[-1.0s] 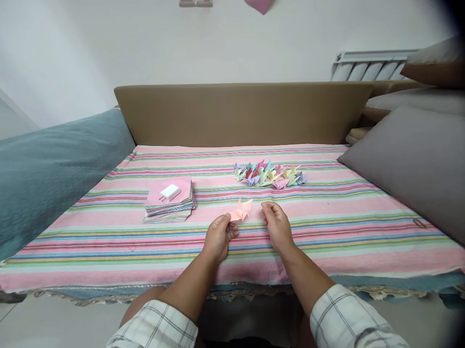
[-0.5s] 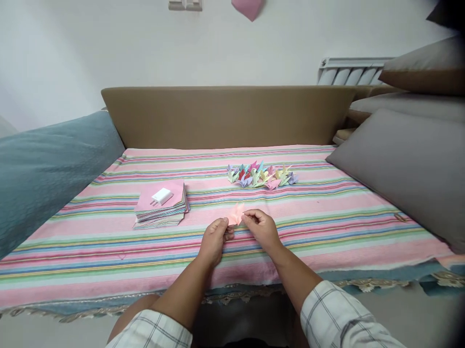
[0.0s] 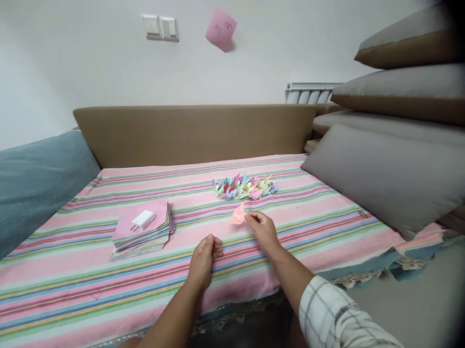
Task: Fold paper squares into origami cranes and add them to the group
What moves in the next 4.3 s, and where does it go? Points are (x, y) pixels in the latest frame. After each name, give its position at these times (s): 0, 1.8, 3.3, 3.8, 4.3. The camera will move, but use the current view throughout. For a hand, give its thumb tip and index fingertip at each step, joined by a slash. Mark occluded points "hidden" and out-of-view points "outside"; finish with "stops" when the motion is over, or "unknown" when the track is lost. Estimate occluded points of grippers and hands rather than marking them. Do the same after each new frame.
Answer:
peach origami crane: (238, 215) (273, 182) stops
pink paper square: (142, 220) (142, 220) (158, 219) (218, 243) (227, 247)
white USB charger plug: (144, 219) (144, 219) (131, 222) (149, 221) (149, 221)
left hand: (213, 235)/(219, 243) (221, 246)/(224, 254) (134, 224)/(126, 222) (186, 236)/(184, 227) (213, 261)/(220, 257)

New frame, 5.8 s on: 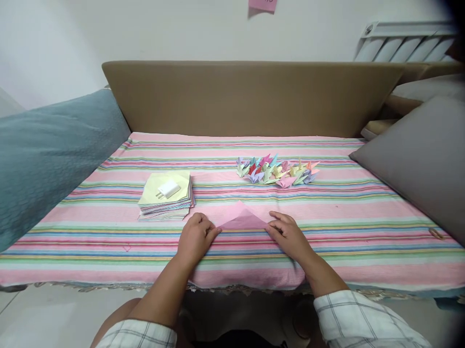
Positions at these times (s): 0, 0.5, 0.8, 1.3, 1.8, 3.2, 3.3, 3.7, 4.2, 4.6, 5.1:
left hand: (218, 228)/(215, 231) (218, 226)/(214, 214) (251, 260)/(252, 232) (253, 263)/(253, 235) (251, 270)/(249, 237) (211, 227)/(217, 230) (208, 229)/(218, 229) (251, 271)/(250, 253) (221, 233)/(227, 233) (217, 231)/(227, 224) (223, 233)/(229, 231)
right hand: (268, 227)/(266, 229) (264, 223)/(270, 229) (264, 222)/(268, 223) (248, 246)/(239, 228) (268, 227)/(263, 215) (275, 230)/(264, 231) (275, 232)/(263, 232) (273, 230)/(261, 228) (263, 234)/(270, 250) (263, 239)/(266, 247) (258, 243)/(250, 235)

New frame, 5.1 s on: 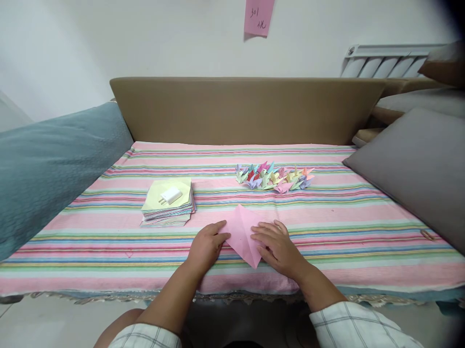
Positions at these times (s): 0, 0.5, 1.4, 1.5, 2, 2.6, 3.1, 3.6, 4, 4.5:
pink paper square: (245, 233) (244, 233) (240, 220) (240, 220) (240, 219) (240, 220) (240, 220) (240, 221) (242, 222) (243, 237)
left hand: (224, 238)/(230, 235) (219, 238)/(224, 233) (218, 228)/(215, 223) (220, 228)/(219, 218) (255, 268)/(254, 240) (254, 268)/(254, 239) (231, 258)/(233, 237) (216, 233)/(214, 225) (217, 232)/(218, 233) (219, 237)/(225, 236)
right hand: (258, 246)/(251, 239) (267, 242)/(262, 230) (267, 226)/(272, 232) (267, 226)/(270, 228) (261, 233)/(256, 223) (260, 242)/(254, 223) (270, 236)/(265, 222) (268, 234)/(265, 222) (271, 232)/(264, 230) (270, 237)/(264, 239)

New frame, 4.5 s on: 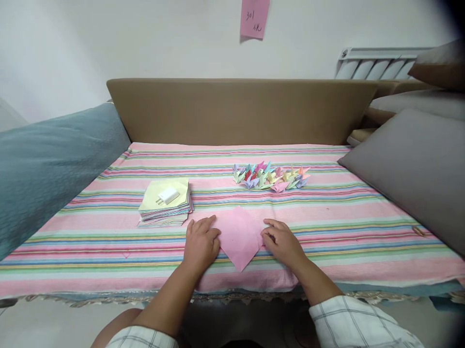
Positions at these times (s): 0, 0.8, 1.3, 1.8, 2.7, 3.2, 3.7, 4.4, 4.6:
pink paper square: (240, 236) (247, 236) (249, 238) (247, 235) (246, 229) (242, 222) stops
left hand: (216, 236)/(222, 235) (238, 258)/(241, 264) (226, 242)/(232, 243) (227, 244)/(236, 239) (224, 237)/(222, 233) (222, 232)/(225, 227) (259, 273)/(260, 242) (223, 237)/(220, 229) (226, 235)/(224, 222)
right hand: (266, 236)/(261, 238) (263, 232)/(258, 227) (268, 226)/(266, 223) (260, 230)/(254, 228) (274, 238)/(266, 231) (266, 228)/(269, 231) (257, 237)/(251, 233) (266, 232)/(264, 227) (265, 230)/(263, 221)

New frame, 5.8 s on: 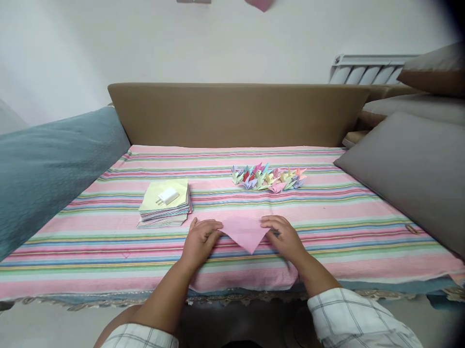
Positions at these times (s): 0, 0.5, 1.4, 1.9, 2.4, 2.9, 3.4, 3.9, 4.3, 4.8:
pink paper square: (245, 231) (242, 229) (236, 232) (241, 239) (245, 240) (245, 239) (245, 242) (246, 244) stops
left hand: (220, 230)/(223, 229) (220, 225)/(219, 218) (228, 234)/(221, 215) (235, 250)/(236, 240) (245, 269)/(242, 248) (241, 263)/(235, 239) (234, 254)/(241, 239) (238, 259)/(243, 241) stops
right hand: (265, 230)/(260, 227) (264, 223)/(265, 213) (242, 246)/(239, 233) (243, 243)/(240, 232) (249, 240)/(246, 241) (244, 248)/(241, 245) (245, 251)/(243, 249) (250, 252)/(251, 255) (271, 232)/(270, 244) (273, 220)/(260, 212)

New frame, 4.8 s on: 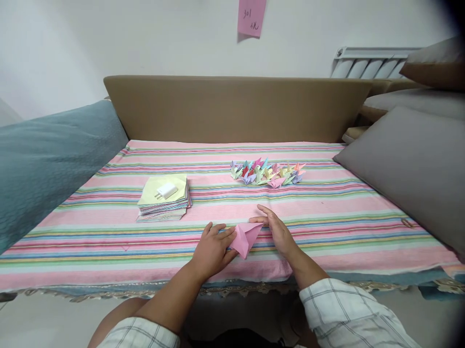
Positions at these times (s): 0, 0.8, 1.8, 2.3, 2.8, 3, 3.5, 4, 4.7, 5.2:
left hand: (237, 251)/(240, 233) (236, 246)/(239, 239) (240, 246)/(241, 234) (247, 258)/(242, 229) (245, 274)/(249, 240) (244, 278)/(249, 244) (243, 274)/(250, 242) (241, 274)/(249, 244) (229, 267)/(236, 250) (235, 255)/(237, 239)
right hand: (270, 213)/(258, 206) (262, 222)/(247, 227) (253, 241)/(243, 238) (252, 243)/(248, 243) (255, 238)/(248, 237) (260, 232)/(249, 227) (251, 240)/(239, 222) (259, 239)/(248, 229) (252, 239)/(249, 236) (248, 239)/(244, 236)

